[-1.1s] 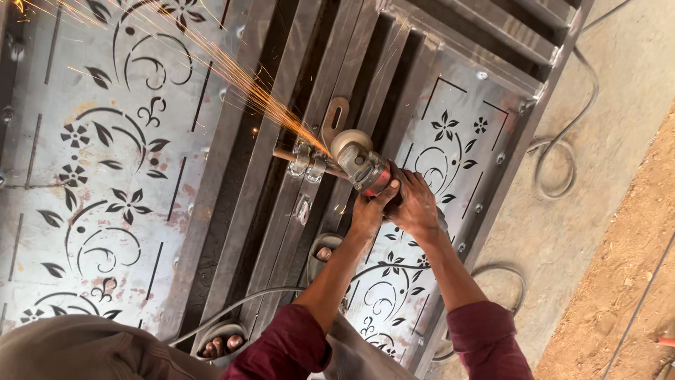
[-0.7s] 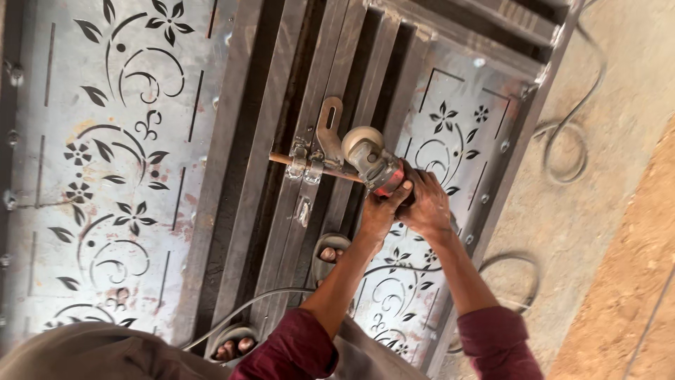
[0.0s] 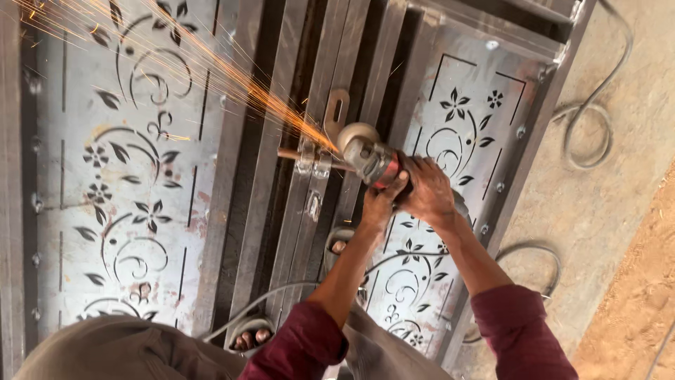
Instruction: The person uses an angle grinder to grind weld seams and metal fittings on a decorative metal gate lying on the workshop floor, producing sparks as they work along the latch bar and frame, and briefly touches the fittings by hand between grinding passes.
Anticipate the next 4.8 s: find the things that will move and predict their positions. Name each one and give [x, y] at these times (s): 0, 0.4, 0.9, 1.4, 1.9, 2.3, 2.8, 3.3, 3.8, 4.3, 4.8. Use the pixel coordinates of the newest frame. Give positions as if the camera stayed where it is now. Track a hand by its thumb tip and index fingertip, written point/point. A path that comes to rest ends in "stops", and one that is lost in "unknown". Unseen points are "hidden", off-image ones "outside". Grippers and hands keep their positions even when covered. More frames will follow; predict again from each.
left hand: [411, 163]/[395, 160] [411, 165]/[392, 159] [414, 166]/[400, 156] [414, 164]/[399, 156] [410, 163]/[398, 161] [414, 167]/[403, 163] [404, 174]/[395, 171] [408, 174]/[398, 170] [399, 170]/[388, 167] [408, 167]/[400, 160] [410, 160]/[409, 156]
right hand: [397, 191]/[400, 153] [395, 194]/[400, 154] [403, 189]/[403, 155] [406, 189]/[405, 151] [407, 186]/[403, 149] [409, 190]/[405, 152] [398, 191]/[394, 156] [403, 191]/[400, 153] [396, 190]/[394, 152] [397, 186]/[397, 149] [400, 177]/[408, 149]

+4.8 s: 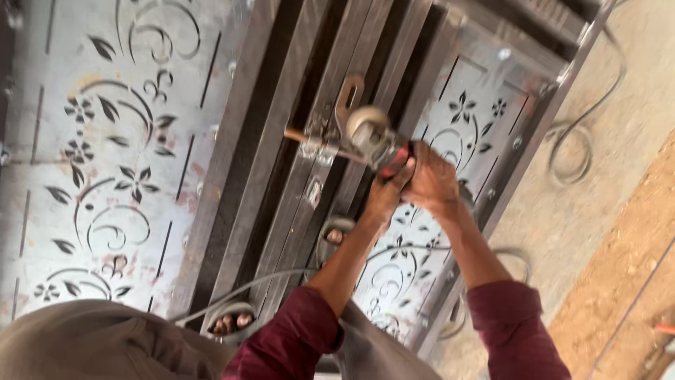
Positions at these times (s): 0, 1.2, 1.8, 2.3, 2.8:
red and grey angle grinder: [383, 149] [384, 154] [380, 161] [421, 145] [476, 208]
left hand: [415, 157]/[410, 153] [412, 166]/[405, 162] [409, 174]/[405, 170] [364, 137]/[372, 149] [355, 95]/[358, 77]
right hand: [399, 173]/[411, 146] [396, 185]/[402, 141] [393, 184]/[400, 146] [410, 172]/[433, 144] [452, 226]/[473, 224]

